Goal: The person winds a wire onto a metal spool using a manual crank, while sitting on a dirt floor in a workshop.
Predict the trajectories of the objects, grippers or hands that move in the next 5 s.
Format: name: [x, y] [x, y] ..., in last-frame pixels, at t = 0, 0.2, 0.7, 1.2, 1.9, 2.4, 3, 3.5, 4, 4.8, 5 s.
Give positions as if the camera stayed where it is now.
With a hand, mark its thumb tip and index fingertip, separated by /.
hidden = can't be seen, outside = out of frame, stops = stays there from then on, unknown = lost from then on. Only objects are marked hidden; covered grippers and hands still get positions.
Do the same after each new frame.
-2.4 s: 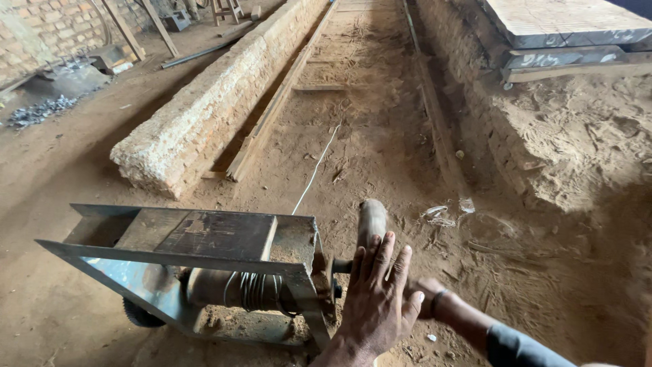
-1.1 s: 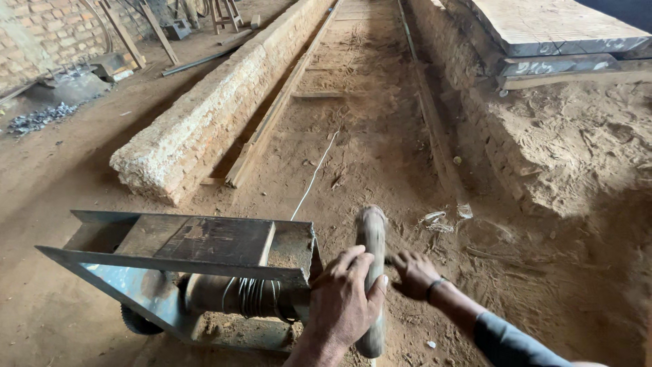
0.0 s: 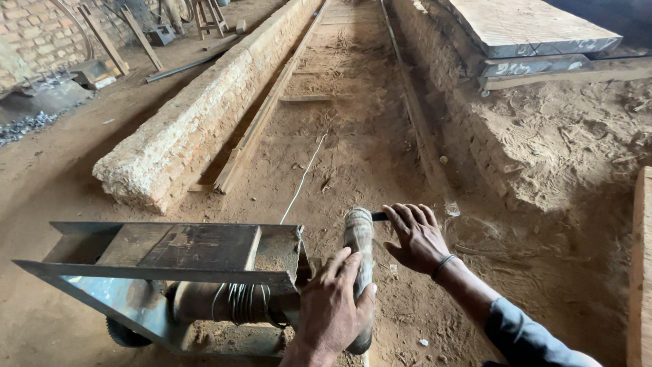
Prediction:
left hand: [370, 286]/[352, 254] [373, 289]/[352, 248] [379, 289]/[355, 247] [379, 291]/[352, 247] [377, 294]/[352, 243] [377, 292]/[351, 247] [377, 298]/[347, 248] stops
right hand: [386, 244]/[387, 205] [385, 249]/[384, 214] [392, 344]/[381, 330] [384, 266]/[378, 254] [383, 259]/[380, 225] [382, 349]/[391, 346] [385, 253]/[382, 218] [383, 256]/[381, 209] [386, 329]/[376, 317] [385, 231]/[382, 220] [382, 240]/[383, 205]

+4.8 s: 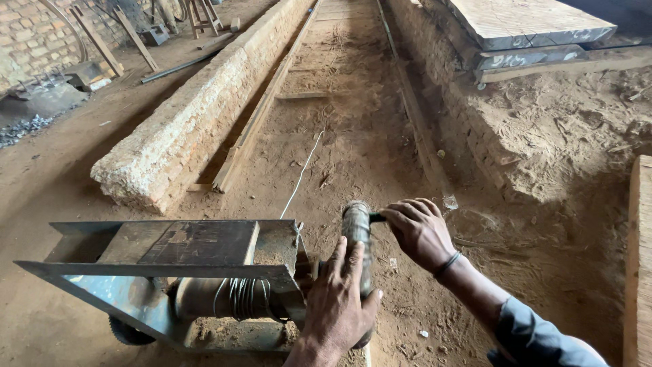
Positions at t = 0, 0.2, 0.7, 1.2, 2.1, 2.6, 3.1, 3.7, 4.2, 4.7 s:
right hand: [386, 224]/[382, 214] [383, 233]/[383, 198] [386, 328]/[378, 313] [379, 267]/[382, 254] [380, 295]/[373, 264] [383, 316]/[384, 309] [372, 226]/[370, 201] [387, 353]/[373, 337] [385, 242]/[378, 214] [386, 297]/[374, 270]

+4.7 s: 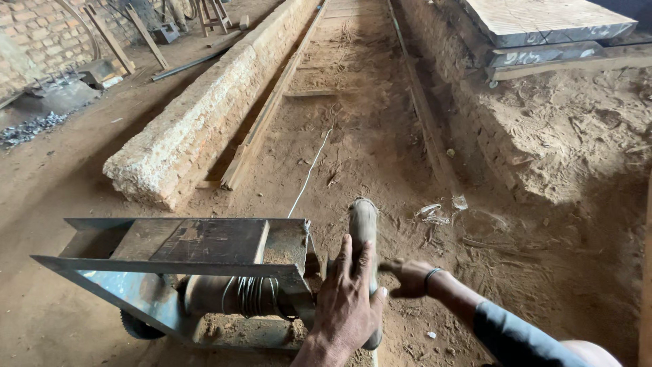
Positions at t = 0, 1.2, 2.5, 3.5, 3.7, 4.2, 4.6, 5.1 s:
left hand: [383, 291]/[363, 238] [382, 290]/[365, 241] [386, 286]/[371, 249] [386, 288]/[373, 266] stops
right hand: [391, 297]/[380, 270] [394, 310]/[380, 286] [388, 325]/[382, 310] [388, 256]/[383, 218] [393, 299]/[383, 279] [390, 281]/[381, 257] [388, 255]/[386, 210] [394, 346]/[384, 335]

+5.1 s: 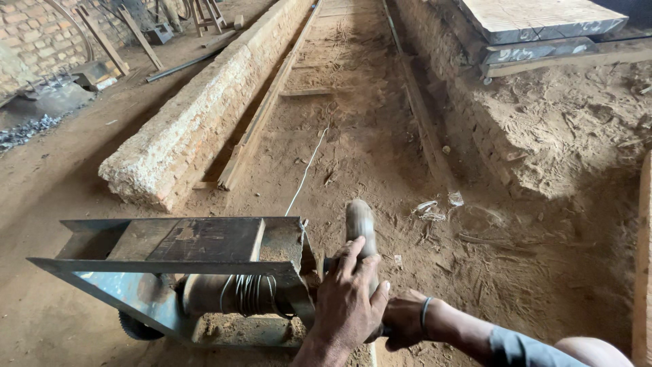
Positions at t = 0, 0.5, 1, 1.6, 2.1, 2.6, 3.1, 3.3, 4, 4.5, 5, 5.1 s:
right hand: [393, 341]/[383, 330] [381, 251]/[376, 208] [383, 255]/[377, 214] [387, 314]/[392, 305] [384, 238]/[383, 195] [392, 336]/[379, 325] [382, 253]/[378, 223] [381, 239]/[378, 201] [383, 268]/[377, 226] [391, 327]/[388, 317] [384, 237]/[381, 195] [383, 238]/[380, 195]

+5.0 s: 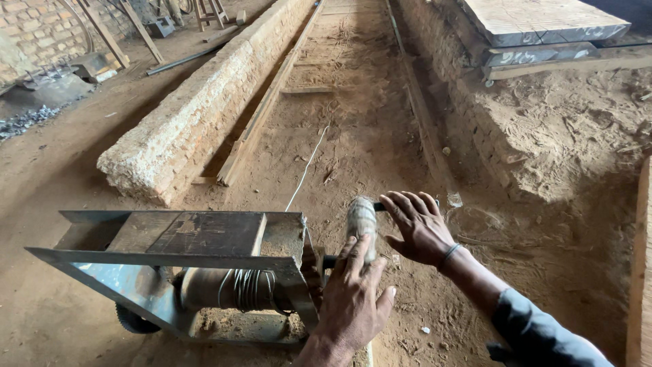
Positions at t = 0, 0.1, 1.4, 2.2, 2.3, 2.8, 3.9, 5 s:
left hand: [392, 291]/[378, 260] [393, 290]/[377, 258] [393, 291]/[378, 257] [399, 287]/[361, 236] [401, 286]/[363, 236] [401, 283]/[365, 237] [399, 279]/[373, 236] [400, 282]/[374, 240]
right hand: [386, 238]/[383, 196] [385, 239]/[382, 195] [385, 245]/[384, 195] [390, 326]/[385, 315] [389, 298]/[380, 290] [385, 236]/[385, 195] [389, 260]/[387, 246] [385, 299]/[373, 266]

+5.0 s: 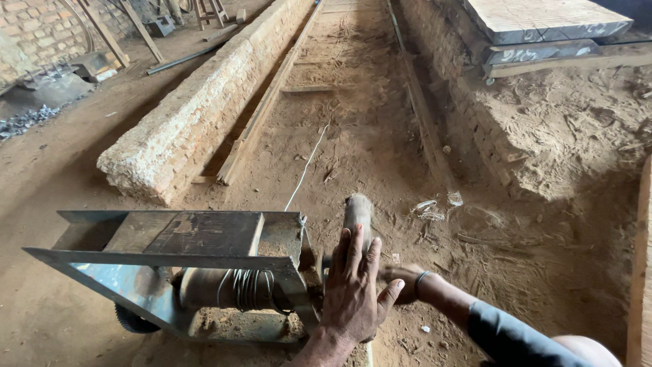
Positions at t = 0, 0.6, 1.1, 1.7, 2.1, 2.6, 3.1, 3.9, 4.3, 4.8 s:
right hand: [383, 297]/[371, 265] [388, 250]/[383, 240] [382, 246]/[384, 203] [376, 340]/[370, 324] [385, 238]/[382, 227] [385, 257]/[381, 215] [386, 334]/[384, 319] [385, 253]/[381, 211] [384, 336]/[370, 315] [385, 250]/[380, 211]

